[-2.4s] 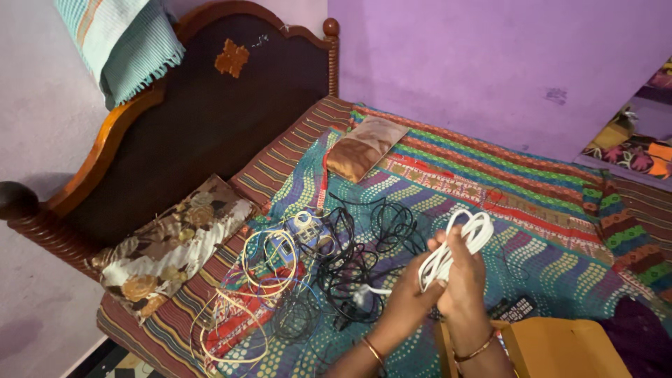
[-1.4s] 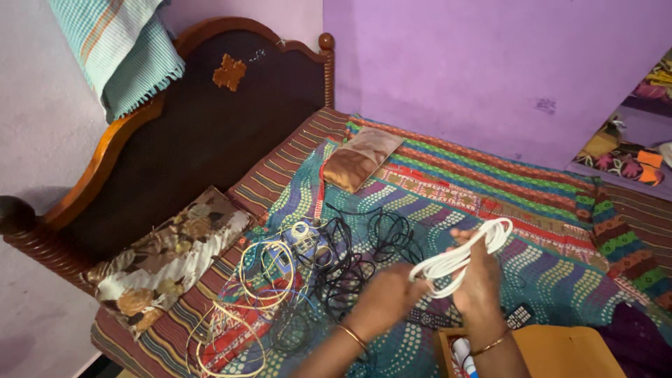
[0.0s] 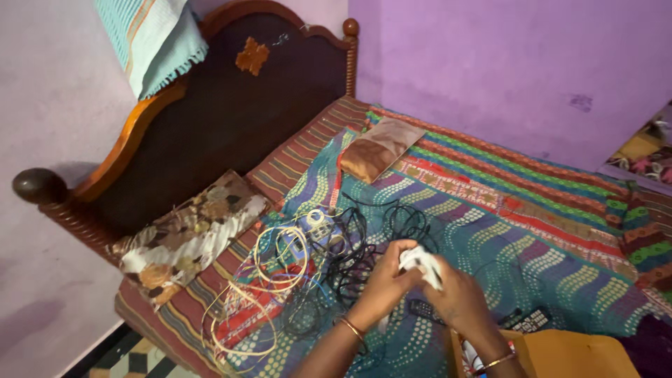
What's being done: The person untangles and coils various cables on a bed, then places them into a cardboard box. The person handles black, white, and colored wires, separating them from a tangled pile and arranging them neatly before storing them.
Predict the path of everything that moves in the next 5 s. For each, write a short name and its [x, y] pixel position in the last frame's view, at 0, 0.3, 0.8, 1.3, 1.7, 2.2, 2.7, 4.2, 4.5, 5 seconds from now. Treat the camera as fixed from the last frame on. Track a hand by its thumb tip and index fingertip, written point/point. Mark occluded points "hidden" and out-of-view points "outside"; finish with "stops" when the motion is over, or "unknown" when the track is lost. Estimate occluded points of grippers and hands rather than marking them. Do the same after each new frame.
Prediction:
coiled white cable: [422, 267] [421, 277] [405, 292] [381, 300] [391, 296] [318, 287] [316, 298] [325, 269] [390, 312] [357, 259]
left hand: [419, 267]/[417, 249] [417, 276]/[399, 257] [398, 280]/[396, 279] [385, 315]/[392, 306] [389, 317]/[387, 321] [328, 290]/[331, 293] [326, 302]/[327, 307] [335, 274]/[342, 274] [387, 323]/[395, 320] [365, 262]/[364, 271]
right hand: [421, 278]/[429, 256] [419, 274]/[410, 268] [399, 289]/[405, 277] [379, 285]/[386, 291] [389, 306]/[374, 278] [421, 318]/[421, 319] [435, 293]/[438, 295] [434, 263]/[425, 266] [452, 229]/[448, 230] [455, 316]/[474, 316]

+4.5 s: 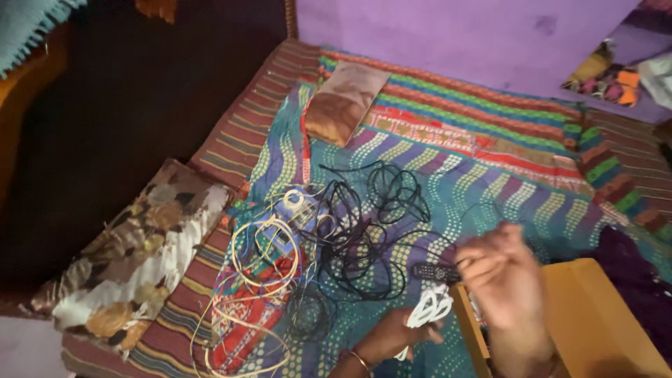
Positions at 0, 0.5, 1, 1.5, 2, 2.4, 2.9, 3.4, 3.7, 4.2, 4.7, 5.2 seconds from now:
coiled white cable: [424, 315] [378, 267] [423, 258] [436, 279] [401, 255] [420, 242] [445, 251] [457, 259] [474, 290] [502, 296] [472, 338] [477, 315]
black computer mouse: [408, 325] [410, 328] [411, 330] [473, 275] [434, 276] [461, 258] [491, 267] [505, 280] [513, 325] [526, 331] [512, 356] [534, 277]
left hand: [425, 329]/[430, 322] [390, 270]/[390, 279] [437, 267]/[438, 265] [461, 295]/[455, 289] [416, 286]/[399, 254] [444, 277]/[428, 251] [449, 282]/[447, 239] [465, 295]/[461, 250] [476, 328]/[489, 285] [502, 336]/[501, 310] [492, 351]/[491, 342] [489, 320]/[484, 316]
right hand: [514, 227]/[515, 234] [491, 303]/[507, 295] [421, 316]/[413, 285] [489, 270]/[463, 258] [547, 285]/[530, 280] [427, 324]/[424, 318] [449, 298]/[442, 298] [447, 312]/[441, 310] [496, 286]/[490, 277] [525, 308]/[512, 310] [515, 352]/[505, 345] [508, 284]/[529, 276]

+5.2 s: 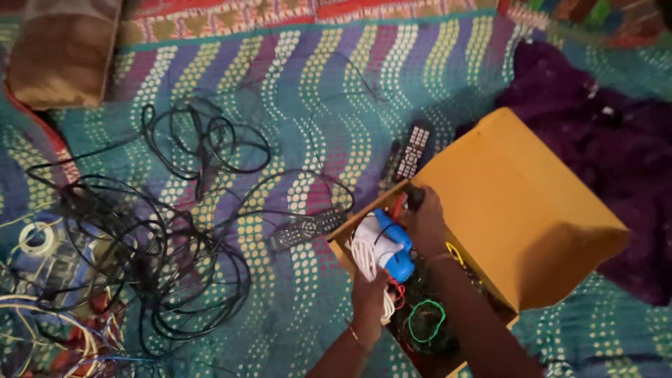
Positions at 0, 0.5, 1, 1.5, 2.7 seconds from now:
coiled white cable: [371, 271] [353, 277] [407, 253] [362, 245] [355, 240]
black computer mouse: [415, 198] [398, 203] [412, 203] stops
left hand: [385, 272]/[381, 266] [368, 273]/[364, 270] [411, 296]/[392, 260] [385, 289]/[373, 260] [384, 262]/[368, 239]
right hand: [396, 211]/[420, 188] [398, 217]/[411, 192] [404, 261]/[403, 257] [365, 252]/[363, 234] [383, 260]/[406, 239]

